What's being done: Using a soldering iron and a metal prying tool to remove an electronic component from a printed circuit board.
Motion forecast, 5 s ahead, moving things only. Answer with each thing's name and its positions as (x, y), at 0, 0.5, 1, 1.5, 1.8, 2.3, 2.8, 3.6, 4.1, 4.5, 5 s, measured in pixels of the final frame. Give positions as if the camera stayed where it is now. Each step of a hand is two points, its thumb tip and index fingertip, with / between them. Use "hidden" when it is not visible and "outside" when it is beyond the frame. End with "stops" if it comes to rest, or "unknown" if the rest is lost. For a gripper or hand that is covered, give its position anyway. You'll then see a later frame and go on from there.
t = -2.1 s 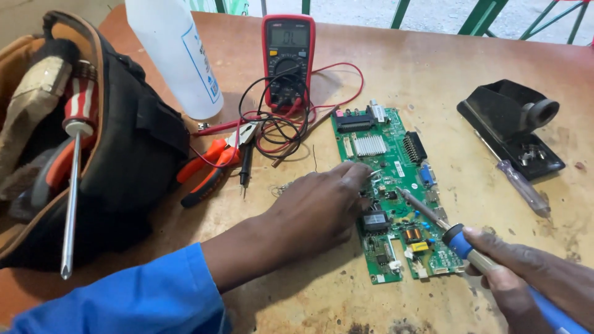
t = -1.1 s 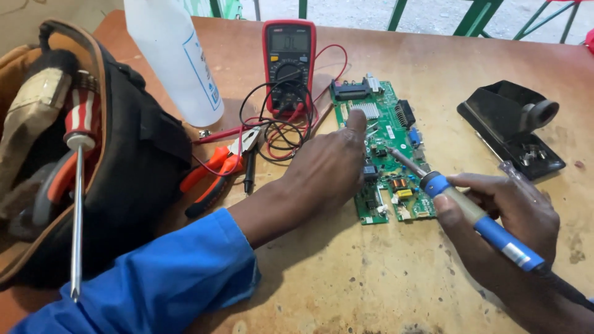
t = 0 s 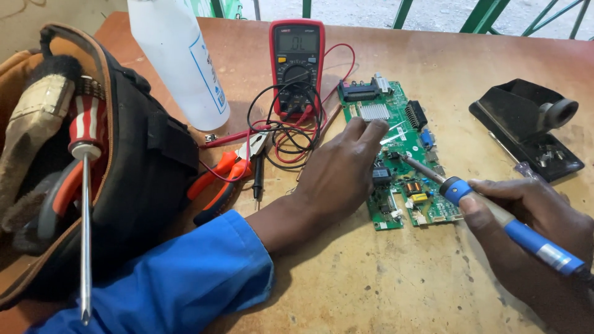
metal tweezers: (390, 134) (388, 130) (392, 127) (393, 129) (392, 133) (386, 124) (372, 130) (378, 132) stops
left hand: (365, 151)/(384, 135) (356, 153)/(386, 126) (374, 153)/(382, 130) (373, 149)/(386, 123) (382, 147)/(378, 137) (375, 139)/(376, 128) (385, 133)/(384, 133) (390, 136)/(390, 127) (393, 141)/(389, 131) stops
right hand: (466, 199)/(476, 184) (467, 200)/(477, 188) (466, 205)/(475, 190) (464, 204)/(473, 187) (459, 209)/(470, 190) (462, 209)/(468, 188) (458, 208)/(467, 188) (458, 208)/(467, 188) (456, 207)/(470, 190) (461, 207)/(474, 190) (460, 211)/(477, 187)

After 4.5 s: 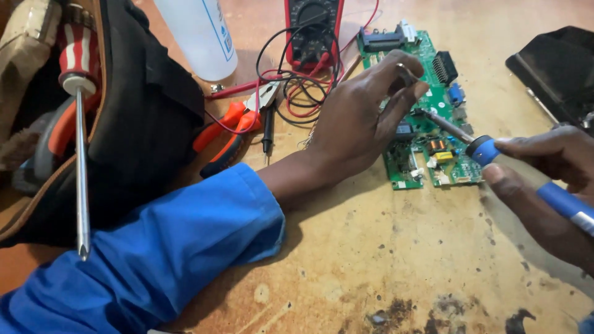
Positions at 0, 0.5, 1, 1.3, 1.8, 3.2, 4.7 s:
metal tweezers: (409, 76) (411, 78) (411, 77) (405, 69) (405, 73) (405, 70) (396, 72)
left hand: (423, 86)/(416, 79) (423, 85)/(417, 80) (424, 87)/(418, 80) (419, 81)/(414, 74) (418, 82)/(413, 73) (420, 77)/(412, 76) (412, 75)/(406, 75)
right hand: (488, 168)/(505, 150) (487, 173)/(509, 147) (492, 170)/(506, 143) (493, 168)/(509, 149) (486, 166)/(504, 145) (488, 171)/(493, 142) (479, 179)/(484, 150)

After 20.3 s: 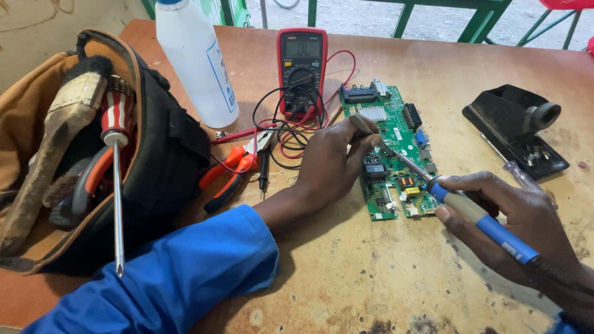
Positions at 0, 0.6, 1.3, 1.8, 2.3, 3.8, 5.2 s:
metal tweezers: (373, 133) (375, 133) (373, 133) (376, 136) (376, 135) (368, 134) (364, 107)
left hand: (380, 137)/(377, 139) (380, 140)/(380, 140) (381, 140)/(373, 143) (383, 142)/(379, 143) (382, 141)/(378, 145) (379, 133)/(376, 141) (363, 109)/(365, 108)

